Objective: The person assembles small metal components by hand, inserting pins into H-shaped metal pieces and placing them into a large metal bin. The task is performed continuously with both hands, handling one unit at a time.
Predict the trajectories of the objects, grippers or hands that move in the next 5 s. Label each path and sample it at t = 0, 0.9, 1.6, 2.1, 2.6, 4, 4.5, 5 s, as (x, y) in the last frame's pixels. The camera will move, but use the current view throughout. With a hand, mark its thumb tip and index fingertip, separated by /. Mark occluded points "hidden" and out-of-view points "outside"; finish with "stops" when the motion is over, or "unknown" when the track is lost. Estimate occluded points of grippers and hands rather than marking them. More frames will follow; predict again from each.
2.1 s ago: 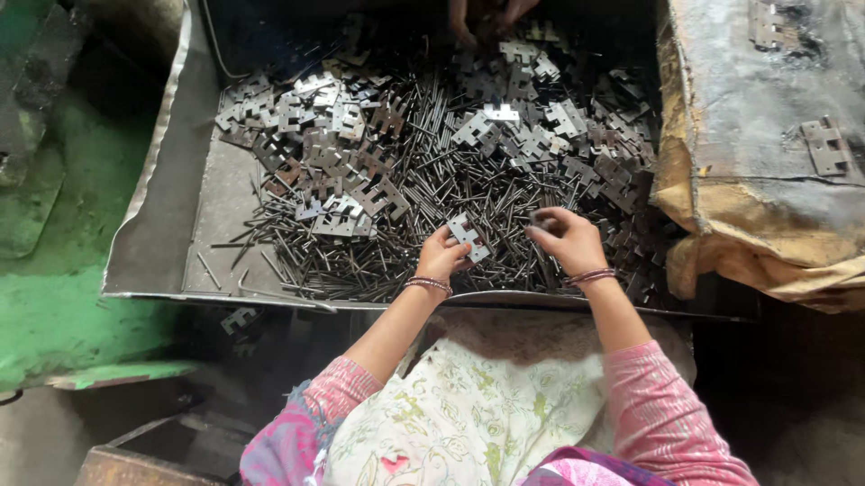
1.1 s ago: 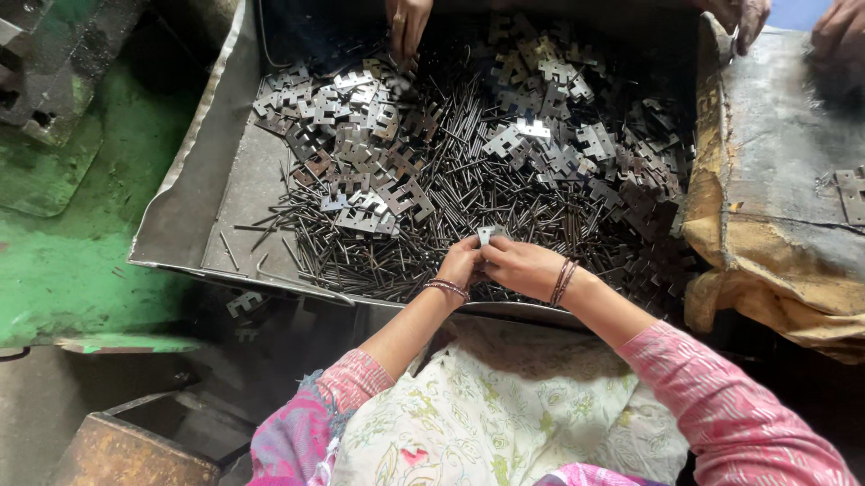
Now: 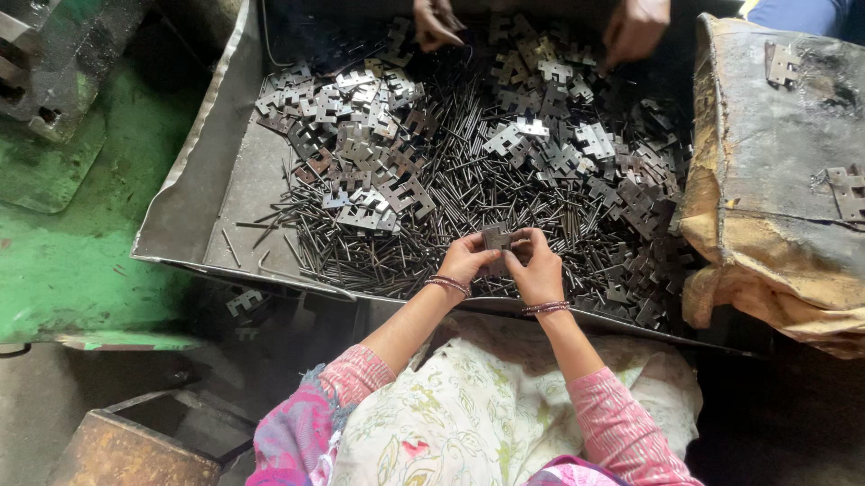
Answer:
left hand: (497, 252)/(500, 240) (491, 255)/(498, 242) (489, 255)/(492, 244) (497, 260)/(498, 248) (497, 260)/(501, 252) (506, 261)/(515, 257) (411, 217)/(419, 210) (379, 211)/(383, 205)
right hand: (507, 252)/(517, 237) (507, 291)/(507, 227) (503, 287)/(509, 226) (504, 279)/(518, 227) (499, 270)/(514, 230) unknown

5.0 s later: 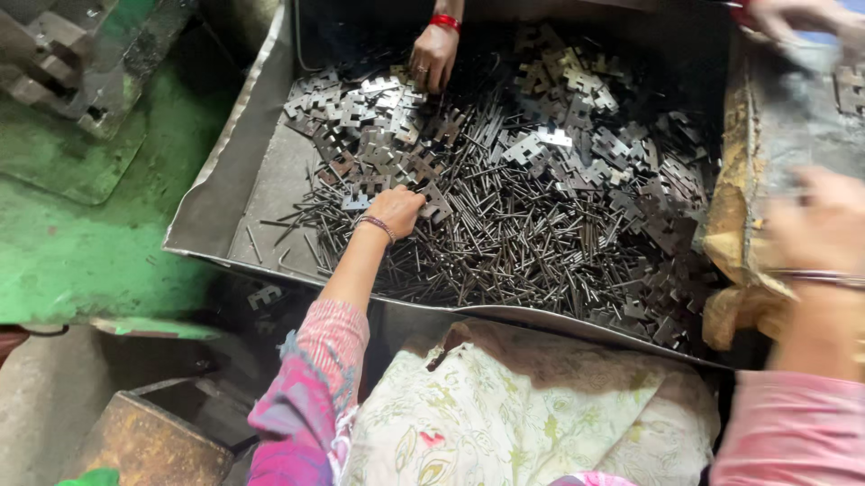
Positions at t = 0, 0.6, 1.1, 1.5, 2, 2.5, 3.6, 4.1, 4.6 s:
notched metal hinge plate: (431, 201) (493, 228) (524, 245) (512, 249) (510, 257) (513, 253) (515, 248) (827, 204) hidden
notched metal hinge plate: hidden hidden hidden hidden hidden (647, 241) (519, 258) (831, 208) hidden
thin steel pin: hidden (511, 231) (539, 245) (519, 248) hidden hidden hidden hidden hidden
left hand: (410, 211)/(415, 206) (480, 236)/(496, 223) (515, 251)/(508, 230) (511, 256)/(510, 235) (510, 262)/(511, 240) (511, 255)/(510, 233) (508, 249)/(515, 239) (426, 215)/(438, 201) (447, 196)/(438, 186)
right hand: (785, 196)/(806, 168) (512, 247)/(515, 238) (547, 251)/(553, 243) (528, 259)/(533, 249) (649, 248)/(652, 245) (639, 254)/(651, 248) (513, 268)/(523, 249) (757, 218)/(770, 198) unknown

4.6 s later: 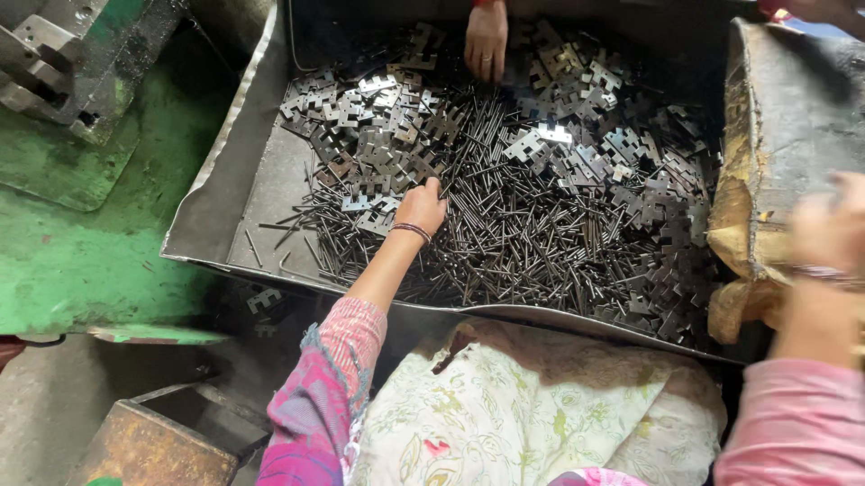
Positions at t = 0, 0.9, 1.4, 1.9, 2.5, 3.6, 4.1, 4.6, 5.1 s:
notched metal hinge plate: (439, 189) (499, 250) (503, 251) (509, 249) (513, 256) (496, 238) (500, 242) stops
notched metal hinge plate: hidden hidden hidden hidden hidden (505, 237) (508, 247) stops
thin steel pin: hidden (542, 234) (503, 245) (511, 243) hidden hidden hidden hidden hidden
left hand: (444, 201)/(434, 190) (494, 250)/(490, 233) (499, 253)/(500, 235) (495, 252)/(494, 232) (501, 258)/(502, 239) (499, 250)/(502, 228) stops

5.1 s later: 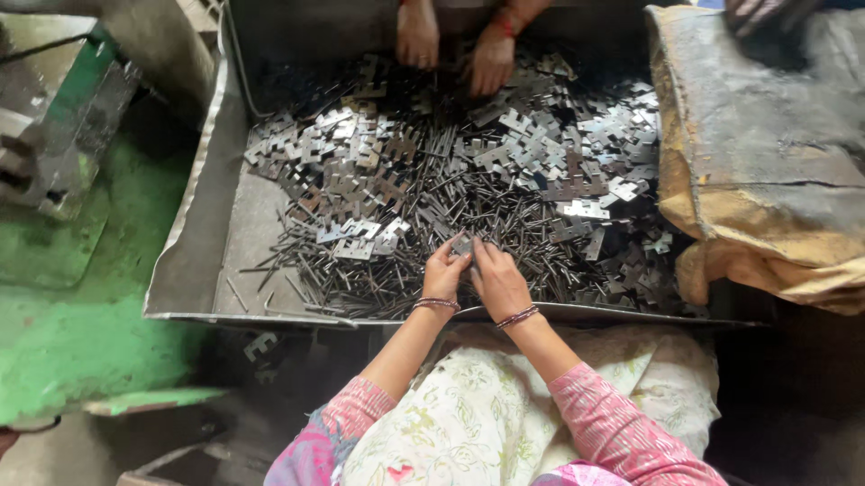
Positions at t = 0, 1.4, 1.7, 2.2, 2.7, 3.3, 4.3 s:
notched metal hinge plate: hidden hidden hidden (336, 218) (471, 249) (472, 256) (466, 257)
notched metal hinge plate: hidden hidden hidden (563, 225) (563, 225) (562, 229) (477, 246)
left hand: (469, 254)/(464, 232) (365, 227)/(353, 226) (361, 239)/(342, 228) (337, 236)/(330, 226) (465, 252)/(464, 236) (464, 263)/(464, 241) (461, 261)/(466, 243)
right hand: (472, 274)/(477, 237) (715, 162)/(713, 149) (489, 242)/(486, 233) (481, 250)/(485, 247) (487, 264)/(489, 248) (565, 244)/(569, 234) (495, 262)/(484, 252)

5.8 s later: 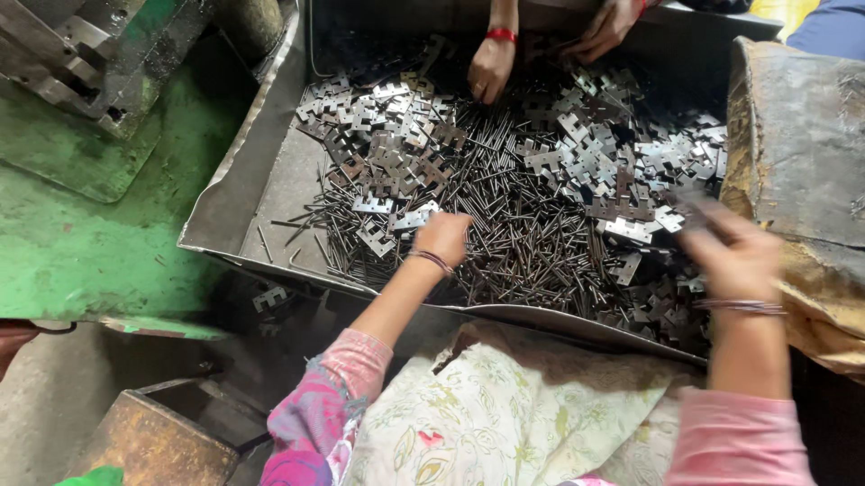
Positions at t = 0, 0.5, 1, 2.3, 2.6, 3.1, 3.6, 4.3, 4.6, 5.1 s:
notched metal hinge plate: (692, 209) outside outside outside hidden hidden hidden hidden hidden hidden
notched metal hinge plate: (697, 215) outside outside outside hidden hidden hidden hidden hidden hidden
notched metal hinge plate: hidden hidden (499, 250) hidden hidden (516, 242) (504, 249) (503, 236) (514, 234) (654, 227)
notched metal hinge plate: hidden hidden hidden hidden hidden (628, 263) (550, 248) (511, 239) (522, 238) (663, 231)
left hand: (456, 236)/(466, 228) (411, 217)/(415, 209) (491, 254)/(495, 244) (497, 246)/(498, 245) (493, 242)/(495, 240) (521, 259)/(523, 244) (512, 252)/(512, 242) (500, 241)/(507, 239) (510, 239)/(518, 234) (437, 217)/(437, 208)
right hand: (694, 237)/(701, 206) (863, 253)/(862, 232) (613, 295)/(612, 270) (597, 296)/(600, 274) (599, 296)/(601, 276) (624, 274)/(632, 273) (558, 263)/(561, 251) (503, 268)/(510, 245) (516, 265)/(518, 237) unknown

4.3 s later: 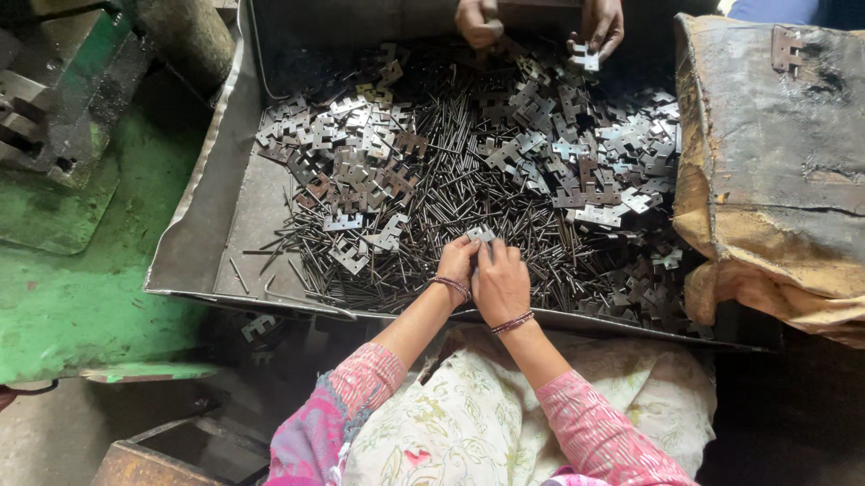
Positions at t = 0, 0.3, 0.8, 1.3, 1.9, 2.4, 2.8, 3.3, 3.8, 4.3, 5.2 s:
notched metal hinge plate: (478, 238) (489, 235) (621, 213) (811, 181) (856, 194) (856, 194) (856, 194) hidden hidden hidden hidden
notched metal hinge plate: (487, 240) (497, 238) (630, 215) (819, 183) outside outside hidden hidden hidden hidden hidden
notched metal hinge plate: hidden hidden hidden (413, 197) (467, 217) (493, 235) (487, 268) (485, 264) (491, 267) (491, 265) (495, 257)
notched metal hinge plate: hidden hidden hidden hidden hidden hidden (546, 263) (494, 270) (499, 270) (495, 275) (505, 266)
left hand: (478, 242)/(485, 240) (487, 239)/(494, 233) (412, 226)/(411, 217) (406, 206)/(409, 201) (464, 222)/(459, 222) (499, 245)/(497, 238) (499, 272)/(490, 256) (493, 265)/(494, 254) (488, 256)/(500, 255) (490, 253)/(501, 253) (483, 247)/(501, 252)

